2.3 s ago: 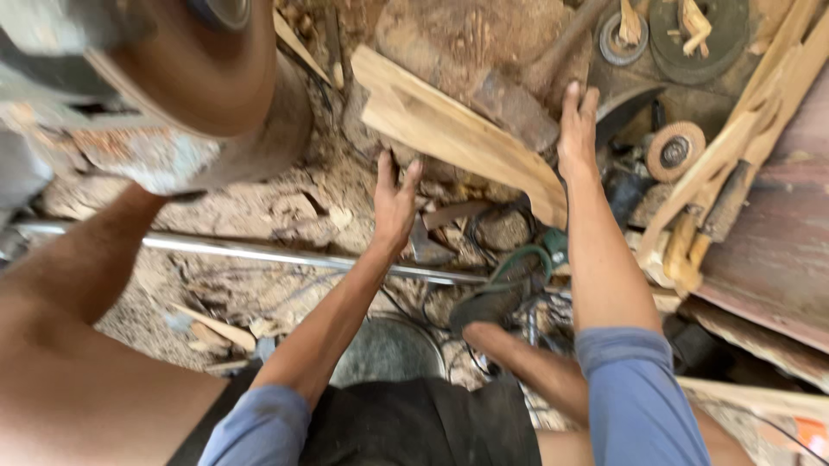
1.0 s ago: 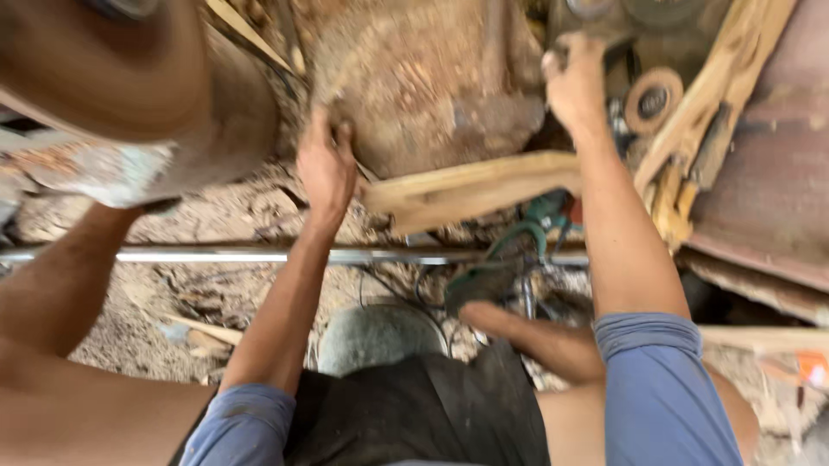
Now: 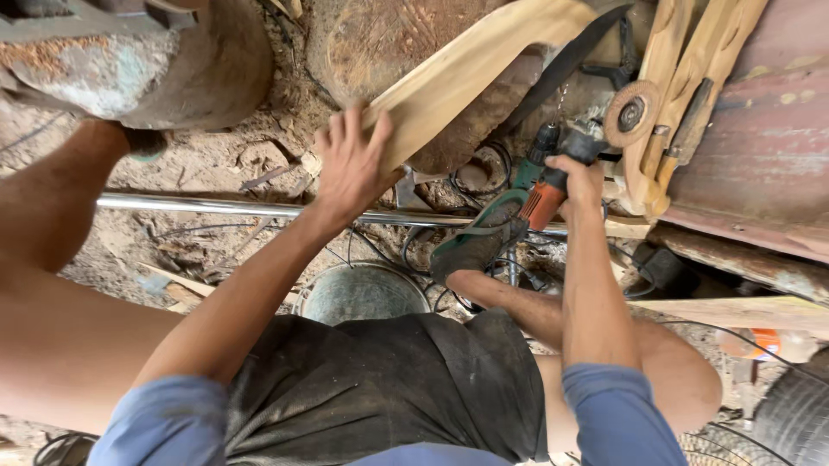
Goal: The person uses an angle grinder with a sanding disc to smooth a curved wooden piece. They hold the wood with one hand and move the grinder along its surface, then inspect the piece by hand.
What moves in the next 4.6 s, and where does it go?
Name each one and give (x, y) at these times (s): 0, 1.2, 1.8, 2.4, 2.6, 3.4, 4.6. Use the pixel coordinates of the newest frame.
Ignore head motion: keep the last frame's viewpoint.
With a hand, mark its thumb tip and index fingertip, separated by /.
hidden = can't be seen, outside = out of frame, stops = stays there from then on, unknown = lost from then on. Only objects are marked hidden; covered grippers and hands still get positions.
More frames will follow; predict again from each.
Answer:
curved wooden piece: (447, 80) (436, 146) (436, 146) (414, 122) (382, 156) (287, 167) (275, 178)
orange and black angle grinder: (576, 155) outside (474, 347) (360, 359) (286, 388) (186, 405) (136, 410)
left hand: (395, 175)/(386, 109) (471, 295)/(543, 282) (461, 277)/(483, 237) (321, 154)/(325, 147) (273, 175)/(290, 161) (168, 218)/(204, 184) (156, 234)/(205, 199)
right hand: (552, 160)/(568, 148) (625, 274)/(567, 190) (542, 166)/(521, 154) (449, 225)/(463, 198) (430, 244)/(436, 210) (363, 256)/(362, 227) (325, 274)/(330, 245)

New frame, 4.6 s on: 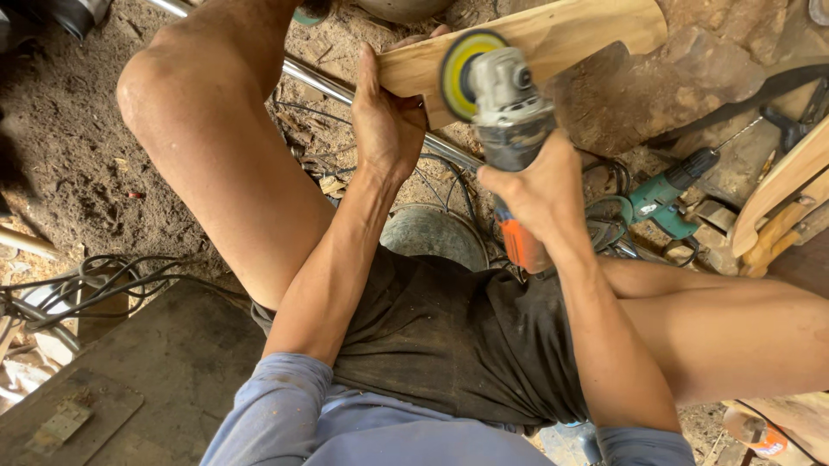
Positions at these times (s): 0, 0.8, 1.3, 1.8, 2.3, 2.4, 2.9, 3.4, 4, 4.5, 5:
orange and black angle grinder: (518, 149) (546, 143) (524, 152) (531, 154) (522, 146) (542, 140) (531, 145) (521, 148) (532, 151) (551, 148) (554, 141)
left hand: (358, 46)/(418, 38) (363, 46)/(417, 43) (368, 46)/(420, 40) (371, 41)/(422, 32) (374, 46)/(431, 40) (374, 48)/(430, 44) (377, 38)/(439, 34) (378, 44)/(440, 39) (377, 46)/(431, 44) (378, 42)/(433, 44) (383, 38)/(433, 37)
right hand: (487, 174)/(501, 150) (512, 161)/(531, 130) (491, 173)/(511, 143) (496, 172)/(513, 137) (489, 168)/(506, 137) (505, 159)/(522, 130) (496, 161)/(507, 132) (487, 166)/(508, 133) (498, 171)/(508, 135) (514, 165)/(526, 135) (517, 153)/(531, 132)

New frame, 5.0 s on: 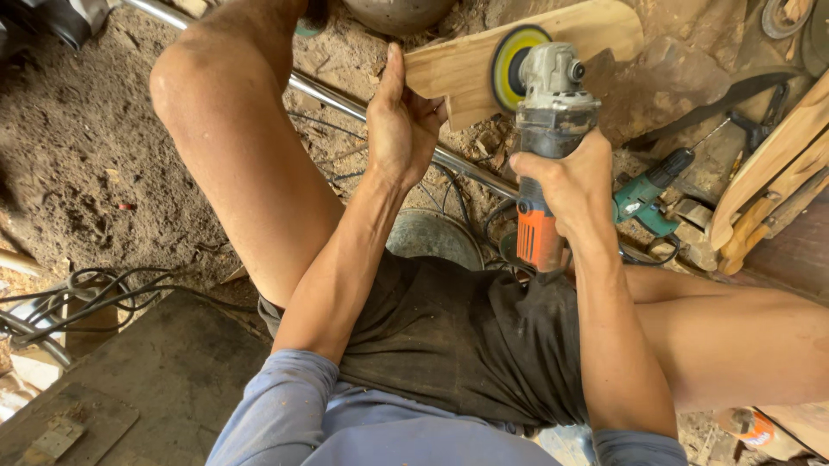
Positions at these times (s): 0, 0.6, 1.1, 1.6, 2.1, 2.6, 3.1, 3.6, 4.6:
curved wooden piece: (518, 54) (526, 46) (529, 44) (530, 48) (525, 48) (527, 52) (527, 49) stops
orange and black angle grinder: (549, 149) (520, 153) (519, 156) (520, 161) (527, 161) (523, 169) (532, 170) (513, 154) (516, 159)
right hand: (515, 159)/(527, 140) (485, 176)/(496, 147) (486, 182)/(499, 151) (488, 185)/(498, 152) (496, 187)/(504, 157) (491, 191)/(504, 161) (500, 190)/(514, 159) (485, 180)/(507, 144) (483, 183)/(494, 153)

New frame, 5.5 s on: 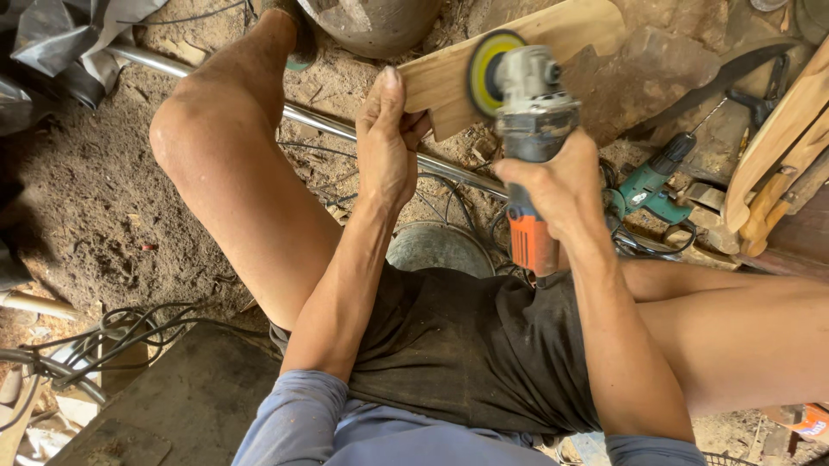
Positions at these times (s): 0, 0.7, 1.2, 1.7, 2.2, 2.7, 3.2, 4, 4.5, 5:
curved wooden piece: (505, 61) (516, 55) (507, 57) (508, 55) (509, 55) (510, 59) (511, 56) (501, 62) (495, 62) (482, 53)
orange and black angle grinder: (535, 150) (501, 157) (530, 148) (519, 151) (518, 154) (557, 132) (525, 147) (546, 149) (539, 155) (622, 137)
left hand: (385, 74)/(419, 76) (379, 83)/(419, 82) (375, 81)/(414, 79) (375, 82)/(415, 89) (371, 77)/(410, 79) (385, 90)/(401, 95) (406, 96)/(404, 89) (405, 89)/(405, 90) (396, 81)/(404, 82) (358, 38)/(402, 43)
right hand: (499, 168)/(510, 141) (475, 185)/(493, 149) (497, 164)/(511, 134) (484, 170)/(495, 148) (482, 175)/(495, 140) (525, 152)/(542, 120) (504, 171)/(525, 136) (516, 163)/(534, 139) (509, 170)/(519, 150) (597, 140)/(605, 128)

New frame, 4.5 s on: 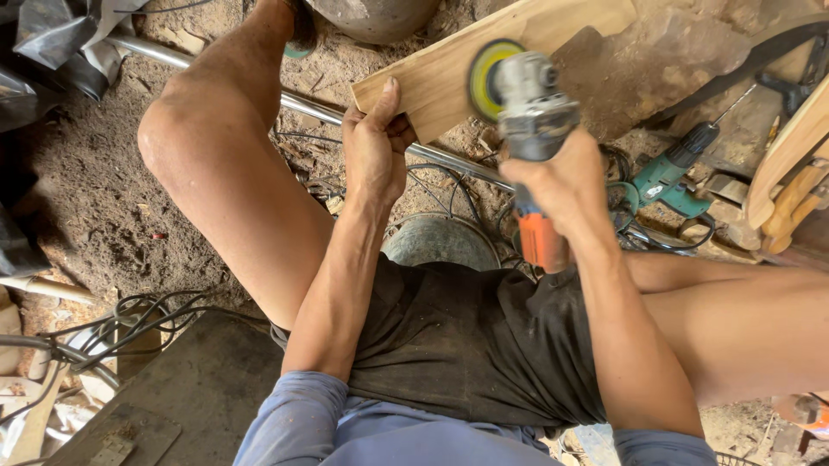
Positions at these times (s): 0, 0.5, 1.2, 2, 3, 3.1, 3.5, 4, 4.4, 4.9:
curved wooden piece: (490, 58) (474, 50) (483, 47) (492, 54) (496, 49) (493, 56) (496, 51) (510, 49) (515, 37) (513, 48)
orange and black angle grinder: (536, 153) (621, 133) (509, 166) (514, 160) (504, 158) (514, 159) (519, 155) (554, 138) (508, 146) (588, 121)
left hand: (389, 80)/(398, 80) (347, 38)/(392, 42) (350, 51)/(404, 35) (364, 62)/(422, 45) (370, 62)/(435, 44) (371, 62)/(433, 44) (374, 64)/(436, 43) (373, 65)/(423, 51) (399, 60)/(416, 59) (412, 90)/(411, 78)
right hand: (506, 169)/(516, 148) (595, 138)/(603, 125) (478, 192)/(486, 164) (479, 184)/(486, 151) (473, 189)/(474, 153) (478, 185)/(485, 154) (483, 179)/(492, 156) (520, 155)/(532, 128) (484, 172)/(506, 128) (552, 130)/(566, 96)

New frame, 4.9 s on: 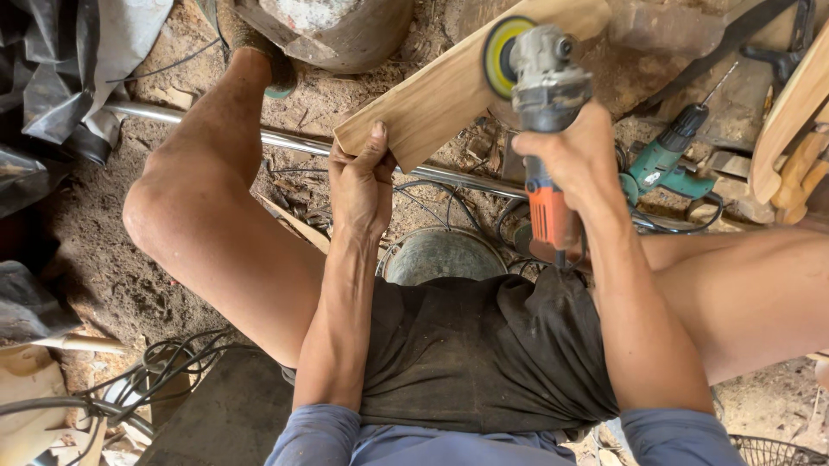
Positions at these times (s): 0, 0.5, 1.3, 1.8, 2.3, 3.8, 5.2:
curved wooden piece: (466, 75) (475, 76) (455, 86) (421, 114) (440, 106) stops
orange and black angle grinder: (551, 133) (505, 148) (511, 143) (551, 140) (494, 172) (481, 174) (561, 125)
left hand: (376, 129)/(374, 117) (376, 132)/(373, 121) (359, 146)/(345, 127) (348, 127)/(324, 108) (368, 131)/(340, 107) (378, 144)/(347, 120) (383, 148)/(353, 120)
right hand: (517, 147)/(526, 111) (484, 170)/(502, 129) (489, 170)/(503, 132) (523, 151)/(530, 129) (481, 200)/(494, 176) (469, 198)/(485, 157) (529, 136)/(540, 113)

